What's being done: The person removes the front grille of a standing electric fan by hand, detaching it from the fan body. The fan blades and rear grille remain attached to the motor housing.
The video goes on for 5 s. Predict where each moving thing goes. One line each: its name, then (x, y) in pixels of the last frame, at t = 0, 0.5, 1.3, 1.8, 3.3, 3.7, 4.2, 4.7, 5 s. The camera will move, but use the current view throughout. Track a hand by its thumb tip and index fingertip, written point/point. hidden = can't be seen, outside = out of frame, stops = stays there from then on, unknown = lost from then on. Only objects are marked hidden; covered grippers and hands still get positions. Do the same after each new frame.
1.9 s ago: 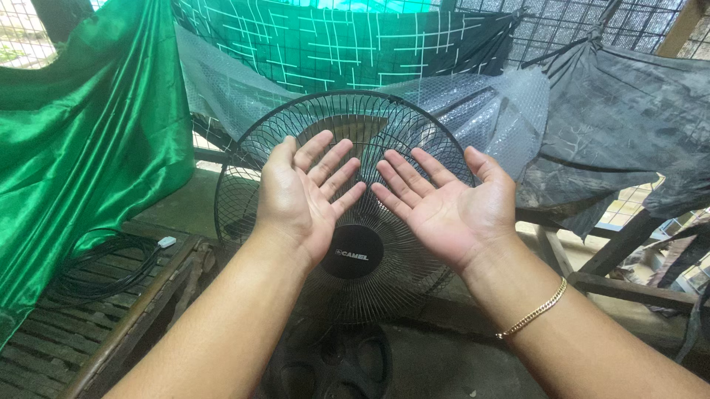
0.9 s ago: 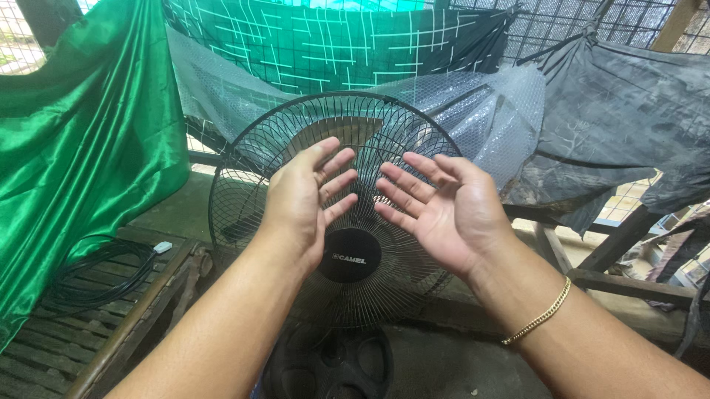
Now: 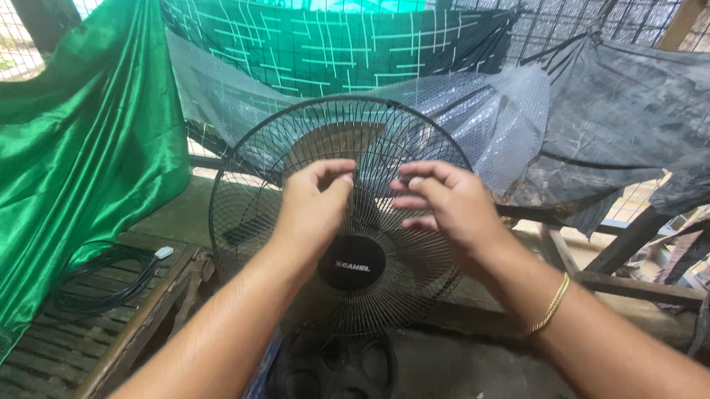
left hand: (349, 176)/(355, 165) (339, 130)/(337, 100) (373, 136)/(353, 88) (374, 143)/(354, 94) (228, 161)/(214, 180) (237, 150)/(230, 168) (237, 153)/(246, 159) (240, 152)/(251, 162) (232, 160)/(240, 171)
right hand: (415, 180)/(399, 172) (427, 133)/(429, 99) (401, 100)/(400, 105) (405, 105)/(399, 102) (416, 111)/(419, 106) (414, 116)/(422, 114) (395, 137)/(419, 105) stops

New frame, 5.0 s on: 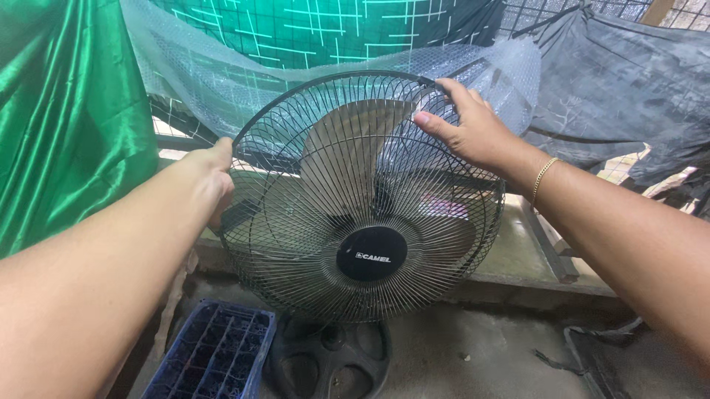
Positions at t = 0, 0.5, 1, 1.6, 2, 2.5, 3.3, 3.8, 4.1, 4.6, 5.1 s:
left hand: (227, 145)/(236, 158) (226, 150)/(231, 166) (240, 151)/(227, 163) (235, 151)/(226, 160) (222, 150)/(215, 162) (209, 142)/(213, 158) (218, 133)/(208, 158) (225, 136)/(215, 166) (230, 136)/(216, 165) (233, 132)/(215, 164) (230, 152)/(219, 173)
right hand: (418, 119)/(439, 81) (416, 121)/(438, 81) (421, 123)/(444, 85) (419, 123)/(442, 86) (420, 124)/(440, 88) (419, 123)/(442, 87) (415, 127)/(440, 91) (417, 130)/(435, 100) (416, 133)/(435, 103) (416, 133)/(436, 102) (421, 129)/(438, 101)

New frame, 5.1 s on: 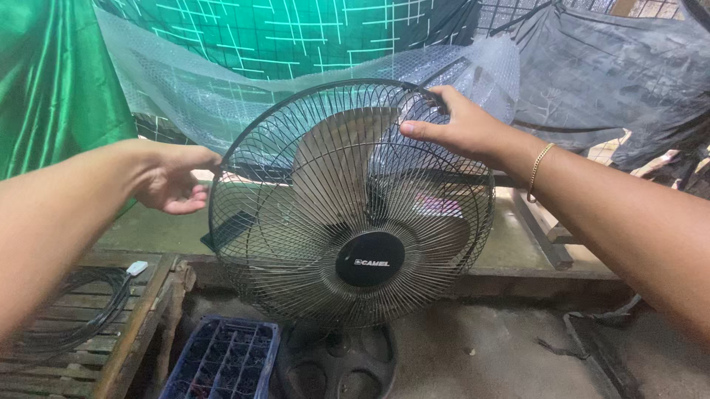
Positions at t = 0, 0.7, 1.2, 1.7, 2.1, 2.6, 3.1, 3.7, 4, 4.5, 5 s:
black wire front fan grille with CAMEL badge: (362, 227) (363, 233) (355, 237) (372, 233) (358, 237) (351, 230) (358, 229) (352, 228) (349, 230) stops
standing fan body with blades and rear grille: (361, 207) (362, 211) (354, 214) (388, 211) (374, 215) (367, 214) (374, 214) (372, 216) (370, 217) (367, 220) (364, 220)
left hand: (221, 164)/(212, 186) (229, 176)/(213, 203) (371, 91)/(363, 73) (466, 131)/(439, 113) (465, 140)/(430, 112) (461, 128)/(435, 104) (462, 127)/(436, 105) (466, 128)/(439, 108) (461, 128)/(436, 111) stops
right hand: (407, 129)/(422, 102) (413, 139)/(427, 105) (514, 195)/(503, 191) (498, 219)/(480, 216) (478, 199)/(470, 216) (473, 202)/(466, 215) (478, 202)/(477, 231) (486, 218)/(476, 229) (487, 215)/(478, 224) (481, 218)/(475, 232) (481, 215)/(478, 230)

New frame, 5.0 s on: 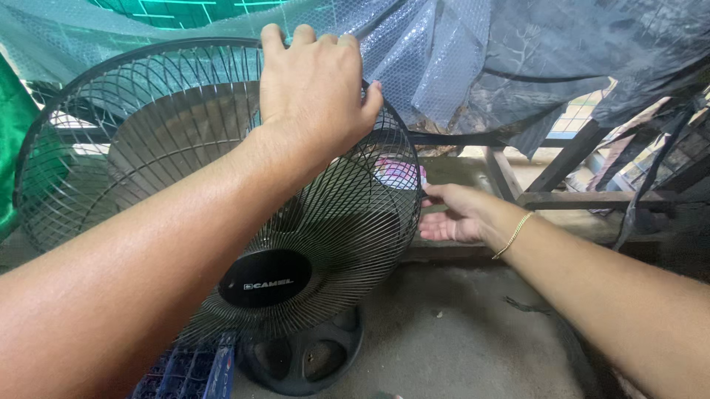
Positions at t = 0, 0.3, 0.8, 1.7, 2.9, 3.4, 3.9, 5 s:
black wire front fan grille with CAMEL badge: (244, 227) (237, 226) (240, 230) (251, 232) (249, 229) (250, 240) (247, 241) (253, 246)
standing fan body with blades and rear grille: (268, 211) (254, 206) (236, 208) (238, 208) (239, 203) (242, 209) (243, 209) (237, 221)
left hand: (370, 83)/(336, 68) (327, 56)/(310, 51) (95, 73)/(107, 58) (73, 175)/(70, 185) (48, 137)/(72, 186) (48, 154)/(60, 193) (49, 153)/(68, 192) (58, 206)/(79, 233)
right hand: (425, 188)/(422, 205) (428, 157)/(424, 170) (294, 69)/(297, 38) (223, 81)/(224, 24) (195, 106)/(221, 17) (197, 127)/(221, 24) (196, 130)/(221, 28) (140, 108)/(158, 29)

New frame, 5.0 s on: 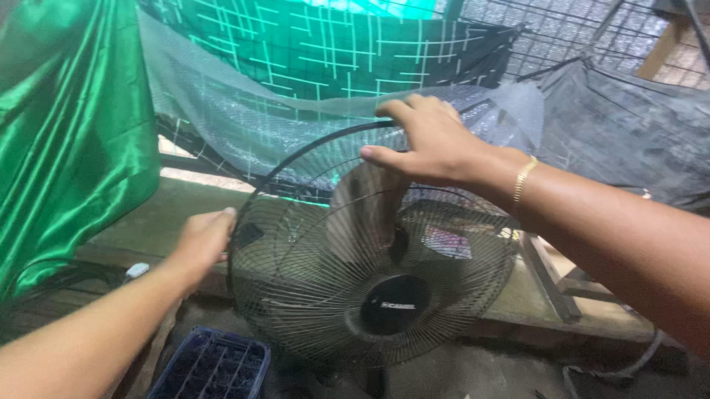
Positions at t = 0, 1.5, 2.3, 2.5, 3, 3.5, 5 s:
black wire front fan grille with CAMEL badge: (384, 268) (394, 258) (397, 260) (395, 259) (389, 260) (392, 259) (376, 233)
standing fan body with blades and rear grille: (375, 246) (369, 243) (372, 246) (370, 244) (366, 245) (381, 239) (358, 228)
left hand: (229, 210)/(234, 234) (231, 214)/(249, 202) (235, 203)/(266, 222) (232, 199)/(262, 220) (225, 193)/(246, 217) (284, 173)/(276, 159) (368, 116)/(317, 108)
right hand: (369, 157)/(379, 111) (249, 221)/(264, 197) (254, 216)/(256, 196) (243, 212)/(255, 194) (233, 202)/(256, 184) (482, 154)/(497, 131) (425, 223)/(446, 165)

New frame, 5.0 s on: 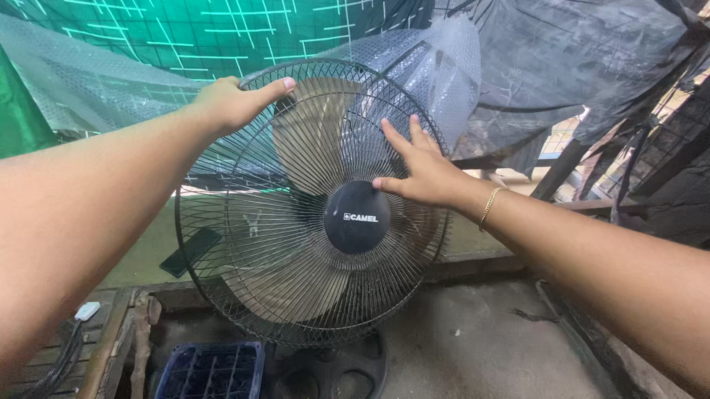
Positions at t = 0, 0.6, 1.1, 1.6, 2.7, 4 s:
black wire front fan grille with CAMEL badge: (331, 208) (325, 212) (326, 211) (323, 203) (320, 203) (295, 221)
standing fan body with blades and rear grille: (311, 208) (308, 211) (308, 206) (324, 197) (321, 202) (305, 215)
left hand: (289, 87)/(234, 90) (281, 96)/(229, 98) (354, 97)/(333, 59) (401, 126)/(397, 82) (404, 120)/(397, 81) unknown
right hand: (376, 186)/(383, 122) (462, 206)/(480, 173) (455, 289)/(442, 287) (455, 272)/(442, 267) (401, 306)/(388, 309) (399, 320)/(385, 323)

